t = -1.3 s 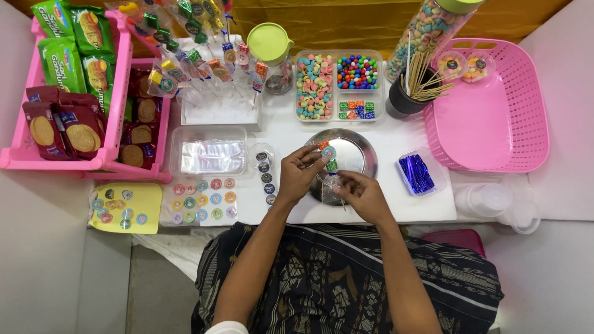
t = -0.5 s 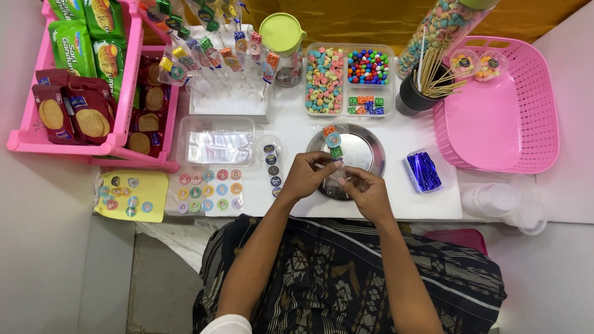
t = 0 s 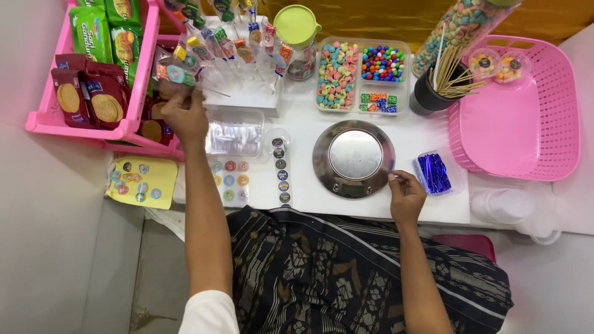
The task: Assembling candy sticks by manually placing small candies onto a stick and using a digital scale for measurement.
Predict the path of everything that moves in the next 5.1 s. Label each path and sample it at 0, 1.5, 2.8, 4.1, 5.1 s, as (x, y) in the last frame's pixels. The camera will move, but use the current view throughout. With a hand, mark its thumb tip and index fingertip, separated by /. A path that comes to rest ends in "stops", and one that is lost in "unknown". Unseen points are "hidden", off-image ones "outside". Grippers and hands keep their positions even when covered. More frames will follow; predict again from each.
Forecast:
wrapped candy stick with round sticker: (182, 77) (170, 78) (167, 79) (175, 82) (176, 82)
left hand: (199, 89)/(201, 92) (182, 90)/(186, 87) (180, 91)/(183, 87) (188, 100)/(182, 95) (342, 199)/(335, 199)
right hand: (390, 176)/(391, 172) (389, 178)/(390, 175) (391, 179)/(391, 176) (392, 179)/(392, 176) (402, 187)/(406, 184)

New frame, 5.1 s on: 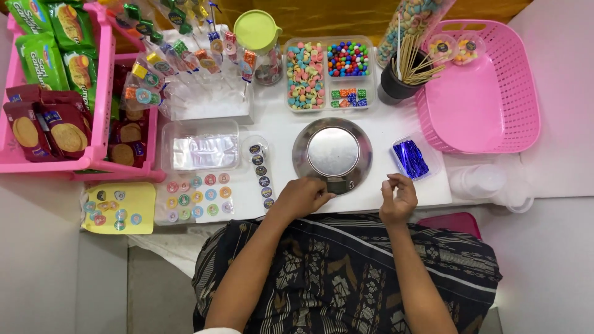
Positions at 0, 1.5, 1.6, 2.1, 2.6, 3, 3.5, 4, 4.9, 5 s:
clear plastic cup with hinged lid: (488, 182) (488, 179) (488, 179) (506, 184) (494, 184) (379, 154) (326, 154) stops
left hand: (328, 197)/(321, 198) (329, 192)/(317, 196) (329, 192)/(317, 195) (328, 183)/(322, 187) (339, 190)/(330, 196) (347, 188)/(345, 166) (336, 172)/(317, 137) (330, 169)/(317, 141) (332, 167)/(322, 140) (332, 167)/(323, 141)
right hand: (384, 179)/(388, 175) (467, 170)/(508, 159) (463, 171)/(504, 160) (487, 170)/(531, 164) (468, 179)/(532, 170) (396, 167)/(407, 130) (354, 145)/(344, 133) (343, 148)/(337, 133) (349, 148)/(347, 134) (361, 127)/(367, 118)

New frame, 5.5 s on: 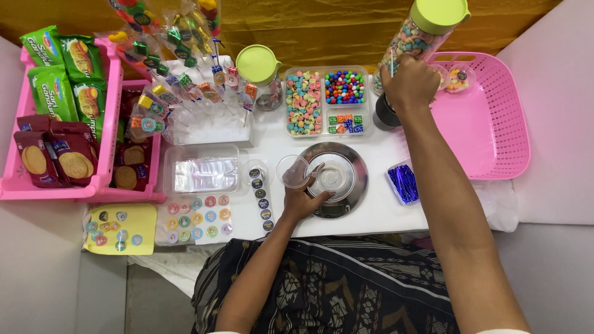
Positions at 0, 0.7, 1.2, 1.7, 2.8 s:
white plastic spoon: (392, 71) (407, 74) (352, 155) (338, 168) (363, 170)
right hand: (385, 65)/(406, 69) (413, 61)/(418, 64) (360, 169)/(376, 180) (340, 176)/(351, 180) (375, 193)/(368, 180)

